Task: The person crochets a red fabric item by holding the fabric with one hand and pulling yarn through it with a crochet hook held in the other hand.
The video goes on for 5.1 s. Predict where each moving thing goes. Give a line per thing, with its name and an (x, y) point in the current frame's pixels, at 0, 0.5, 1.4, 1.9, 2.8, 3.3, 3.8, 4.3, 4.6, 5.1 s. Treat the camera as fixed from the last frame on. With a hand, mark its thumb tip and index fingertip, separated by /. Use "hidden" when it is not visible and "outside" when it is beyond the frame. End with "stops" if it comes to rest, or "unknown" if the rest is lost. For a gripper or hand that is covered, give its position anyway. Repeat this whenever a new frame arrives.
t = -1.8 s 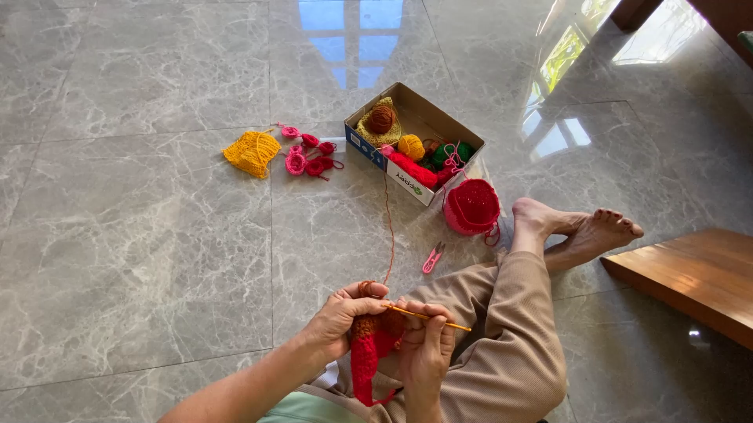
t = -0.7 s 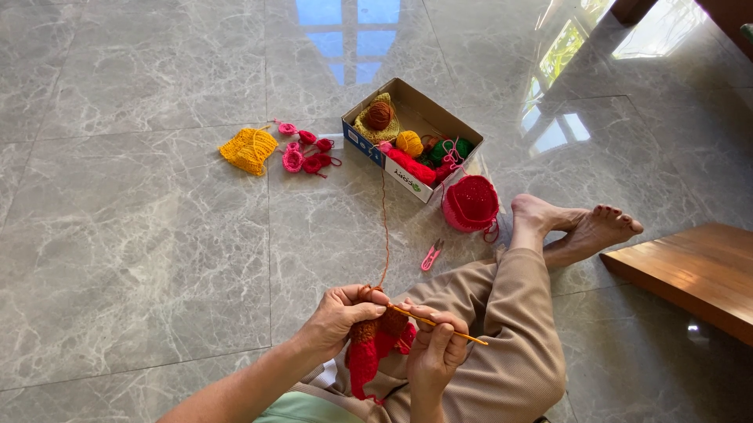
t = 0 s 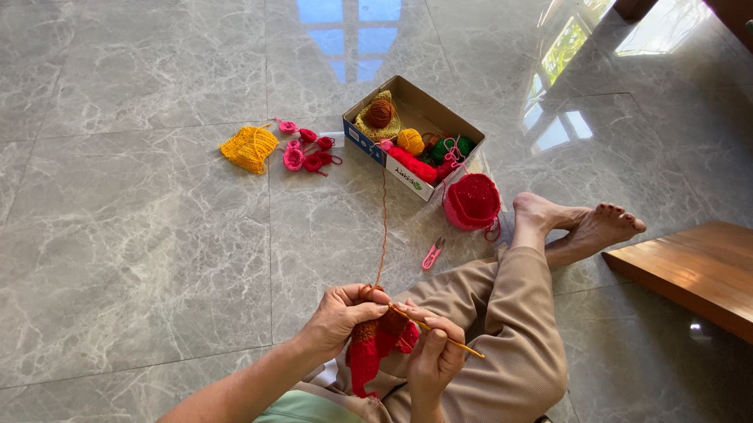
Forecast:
orange crochet hook: (435, 330) (425, 321) (413, 342) (425, 341) (419, 322) (421, 317) (416, 324) (413, 331) stops
left hand: (381, 311)/(385, 303) (381, 318)/(382, 268) (377, 302)/(373, 269) (379, 303)/(378, 276) (384, 317)/(371, 258) (387, 317)/(391, 304) (383, 308)/(383, 311) stops
right hand: (437, 331)/(428, 323) (433, 326)/(420, 314) (408, 339)/(404, 330) (425, 342)/(417, 331) (424, 325)/(414, 316) (434, 324)/(424, 309) (417, 329)/(414, 316) (404, 330)/(403, 317) stops

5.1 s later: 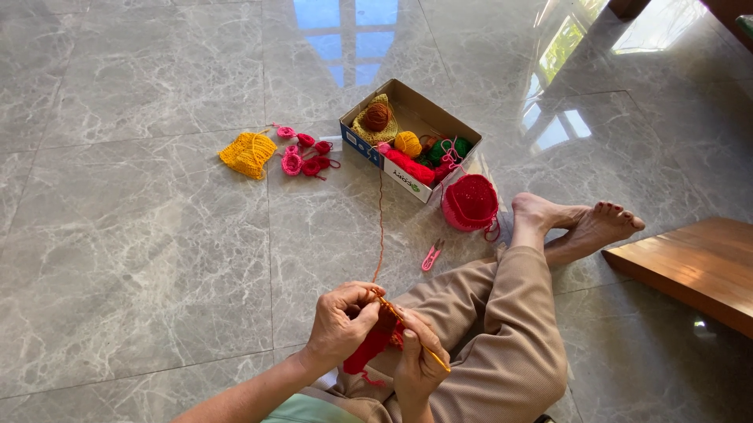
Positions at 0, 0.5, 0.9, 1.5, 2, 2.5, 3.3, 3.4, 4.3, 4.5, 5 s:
red and brown crochet piece: (374, 337) (380, 336) (381, 335) (383, 332) (385, 333) (370, 346) (353, 330) (356, 329) (354, 331) (356, 324) (342, 329)
orange crochet hook: (412, 331) (425, 322) (428, 322) (426, 329) (429, 325) (421, 306) (412, 302) (411, 298) (420, 311) (388, 328) (424, 325)
left hand: (376, 308)/(378, 313) (375, 304)/(382, 312) (374, 304)/(386, 301) (373, 303)/(381, 300) (380, 308)/(380, 304) (378, 326)/(346, 235) (366, 314)/(361, 244) (364, 317)/(367, 242) (352, 311)/(364, 247) (354, 302)/(359, 243) (355, 309)/(363, 246)
right hand: (404, 331)/(403, 318) (436, 326)/(425, 315) (438, 327)/(425, 315) (427, 327)/(420, 319) (432, 326)/(422, 318) (423, 303)/(413, 297) (408, 303)/(406, 294) (425, 302)/(414, 294) (418, 309)/(411, 308) (374, 314)/(376, 308) (427, 323)/(420, 318)

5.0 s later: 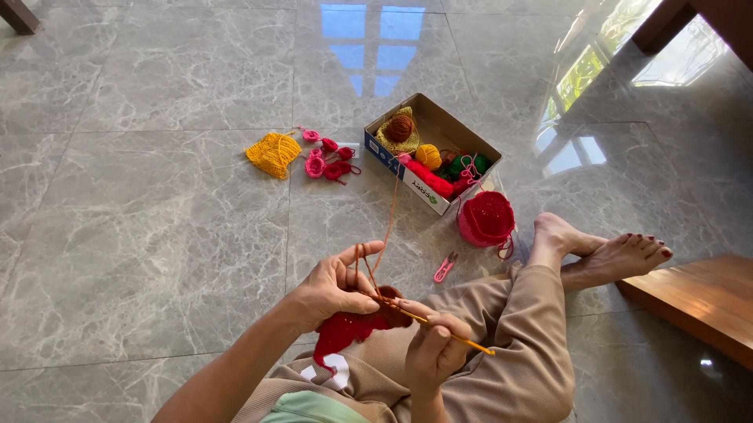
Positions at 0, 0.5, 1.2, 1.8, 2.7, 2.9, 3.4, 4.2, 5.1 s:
red and brown crochet piece: (356, 325) (370, 328) (358, 327) (364, 339) (363, 337) (364, 339) (365, 338) (356, 342) (378, 340)
orange crochet hook: (438, 327) (417, 316) (445, 326) (409, 318) (449, 318) (443, 316) (412, 318) (441, 330) (439, 341)
left hand: (370, 306)/(380, 247) (388, 308)/(376, 246) (372, 312)/(387, 257) (392, 317)/(381, 248) (370, 323)/(397, 265) (384, 320)/(397, 258) (391, 318)/(387, 254) (369, 322)/(396, 270) (392, 318)/(385, 248)
right hand: (441, 325)/(434, 319) (412, 313)/(410, 306) (441, 319)/(436, 316) (401, 314)/(401, 308) (466, 322)/(449, 314) (462, 322)/(446, 313) (406, 319)/(404, 312) (452, 336)/(437, 324) (437, 341)/(433, 328)

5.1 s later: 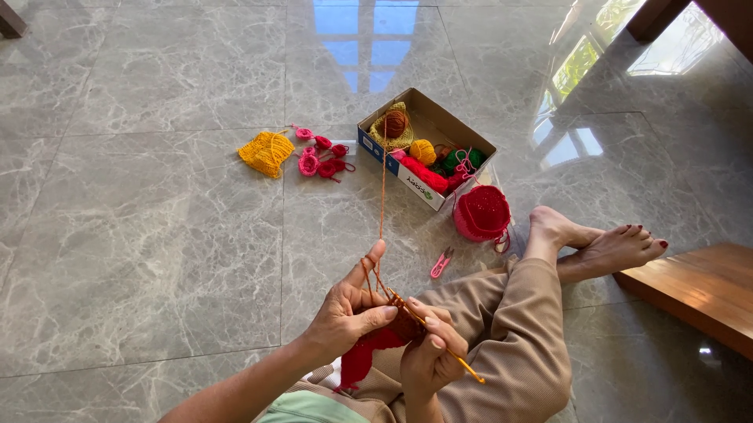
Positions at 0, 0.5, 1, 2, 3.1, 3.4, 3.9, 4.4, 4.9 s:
red and brown crochet piece: (375, 337) (369, 339) (362, 336) (377, 334) (370, 336) (356, 330) (365, 328) (362, 328) (366, 335)
orange crochet hook: (437, 338) (412, 321) (442, 332) (431, 310) (435, 327) (393, 316) (445, 323) (414, 322) (435, 319)
left hand: (389, 315)/(382, 245) (387, 314)/(381, 245) (375, 317)/(387, 246) (373, 321)/(382, 244) (368, 313)/(379, 254) (372, 304)/(376, 248) (371, 311)/(385, 260) (374, 310)/(376, 243) (378, 316)/(388, 252)
right hand: (435, 338)/(431, 325) (407, 321)/(407, 314) (446, 339)/(434, 321) (430, 308)/(422, 304) (428, 322)/(421, 318) (382, 314)/(383, 311) (452, 321)/(442, 316) (412, 323)/(411, 316) (449, 325)/(433, 314)

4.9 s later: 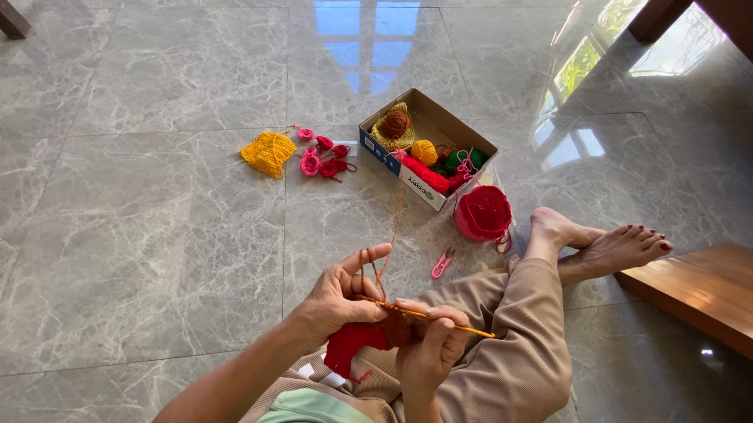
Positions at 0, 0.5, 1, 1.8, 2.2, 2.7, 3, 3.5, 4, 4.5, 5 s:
red and brown crochet piece: (366, 335) (376, 335) (378, 329) (388, 334) (387, 337) (376, 329) (373, 322) (373, 326) (387, 335) (394, 339) (392, 343)
orange crochet hook: (435, 318) (437, 323) (443, 311) (438, 310) (439, 312) (406, 318) (418, 317) (447, 337) (437, 322) (446, 321) (449, 322)
left hand: (378, 316)/(388, 252) (392, 318)/(370, 234) (354, 283)/(372, 286) (372, 277)/(371, 268) (400, 314)/(398, 239) (394, 309)/(387, 241) (384, 305)/(391, 249) (378, 308)/(392, 271) (393, 320)/(406, 272) (374, 275)/(355, 274) (405, 319)/(389, 229)
right hand: (449, 325)/(433, 314) (441, 328)/(431, 315) (460, 315)/(442, 304) (459, 307)/(440, 305) (459, 318)/(440, 305) (397, 315)/(399, 308) (414, 320)/(415, 313) (448, 335)/(445, 328) (451, 327)/(437, 316) (468, 322)/(449, 317) (467, 330)/(449, 317)

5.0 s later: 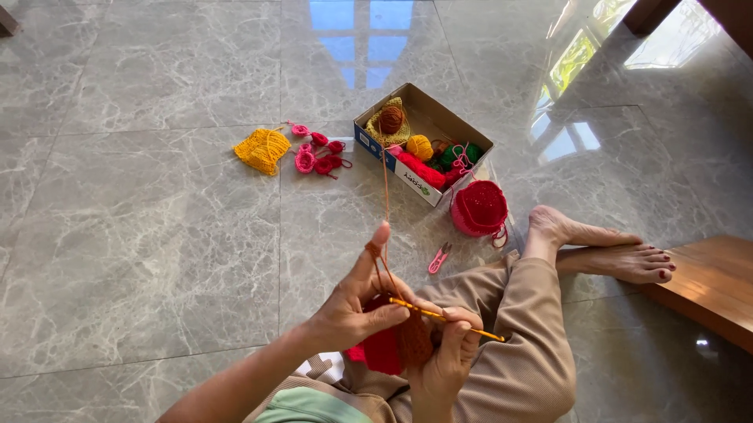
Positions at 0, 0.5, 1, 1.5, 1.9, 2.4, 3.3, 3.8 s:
red and brown crochet piece: (391, 341) (379, 334) (377, 336) (378, 337) (379, 336) (368, 336) (379, 335) (383, 342)
orange crochet hook: (447, 320) (413, 319) (443, 343) (449, 332) (419, 319) (451, 342) (423, 331) (447, 314)
left hand: (403, 318)/(386, 227) (403, 316)/(406, 313) (384, 314)/(391, 240) (386, 313)/(395, 249) (394, 319)/(401, 258) (370, 316)/(393, 277) (385, 313)/(398, 273) (383, 325)/(400, 287)
right hand: (465, 327)/(447, 314) (407, 314)/(407, 314) (444, 351)/(442, 335) (463, 343)/(448, 327) (417, 323)/(417, 318) (460, 355)/(451, 334) (417, 329)/(414, 318) (460, 313)/(444, 308)

